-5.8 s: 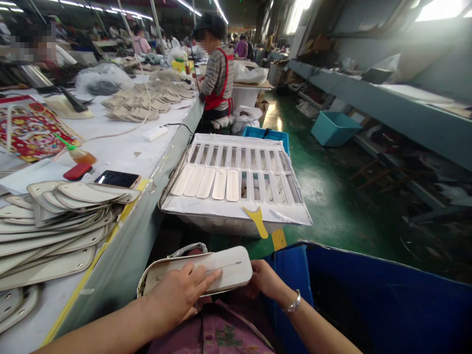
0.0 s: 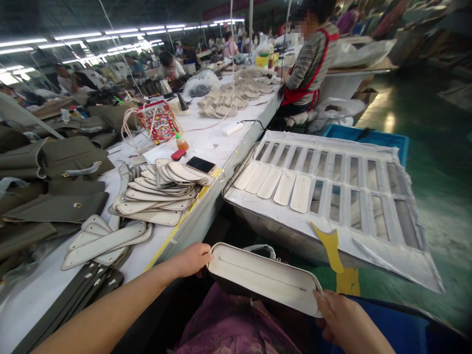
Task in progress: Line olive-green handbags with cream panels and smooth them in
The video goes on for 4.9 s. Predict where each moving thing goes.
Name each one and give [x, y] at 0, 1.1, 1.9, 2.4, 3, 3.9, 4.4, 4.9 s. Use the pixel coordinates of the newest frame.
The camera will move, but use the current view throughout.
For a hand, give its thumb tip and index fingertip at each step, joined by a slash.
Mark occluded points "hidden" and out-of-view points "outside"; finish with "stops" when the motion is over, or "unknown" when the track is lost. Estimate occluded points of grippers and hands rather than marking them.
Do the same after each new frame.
olive-green handbag: [260, 293] [262, 295] [262, 294] [258, 291] [256, 277] [245, 276] [244, 275] hidden
cream oblong lining panel: [265, 279] [266, 279] [266, 280] [262, 279] [258, 274] [247, 272] [246, 272] hidden
left hand: [213, 256]/[207, 262] [213, 251]/[212, 260] [213, 254]/[207, 261] [219, 252]/[212, 257] [247, 273]/[256, 272] [280, 318]/[297, 294] [280, 331]/[294, 294] [254, 299]/[266, 262]
right hand: [314, 290]/[315, 313] [318, 299]/[317, 315] [323, 303]/[318, 313] [320, 303]/[315, 312] [313, 287]/[316, 318] [312, 295]/[313, 313] [312, 288]/[313, 306] unknown

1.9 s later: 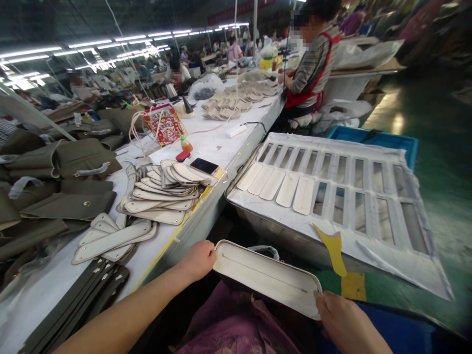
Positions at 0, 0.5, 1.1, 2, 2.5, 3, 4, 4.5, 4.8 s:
olive-green handbag: [263, 293] [258, 291] [257, 277] [246, 275] [245, 274] hidden [257, 277] [264, 284] [261, 279]
cream oblong lining panel: [267, 279] [263, 278] [258, 274] [248, 272] [247, 272] hidden [257, 279] [266, 293] [265, 288]
left hand: [215, 253]/[209, 260] [221, 251]/[214, 256] [248, 272]/[257, 271] [280, 317]/[297, 295] [279, 330]/[294, 295] [254, 296]/[266, 261] [269, 266]/[294, 276] [280, 282]/[292, 277] [277, 281]/[291, 273]
right hand: [324, 305]/[318, 314] [321, 304]/[316, 314] [313, 288]/[316, 318] [312, 295]/[313, 314] [312, 288]/[313, 307] unknown

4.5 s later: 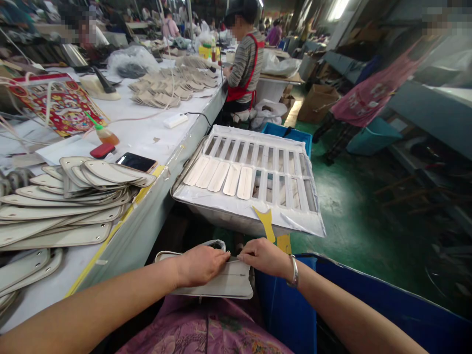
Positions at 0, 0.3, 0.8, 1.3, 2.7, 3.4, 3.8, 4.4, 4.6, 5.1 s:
olive-green handbag: [206, 273] [205, 269] [198, 260] [184, 257] [197, 275] [201, 276] [199, 280] [194, 292] [193, 291] [189, 290]
cream oblong lining panel: [209, 281] [209, 276] [197, 272] [188, 267] [197, 273] [200, 270] [198, 271] [194, 274] stops
left hand: [221, 266]/[231, 257] [219, 265]/[231, 254] [173, 259]/[193, 252] [153, 249]/[168, 246] [211, 295]/[220, 287] [222, 285]/[221, 289] [221, 283]/[221, 279] [186, 289]/[184, 295] [191, 287]/[190, 292] [154, 283]/[154, 291]
right hand: [240, 256]/[245, 265] [233, 259]/[234, 261] [209, 253]/[202, 253] [174, 247]/[169, 248] [242, 295]/[238, 294] [245, 294]/[238, 293] [245, 290]/[246, 274] [224, 319]/[213, 292] [209, 315]/[200, 290] [193, 310]/[181, 289]

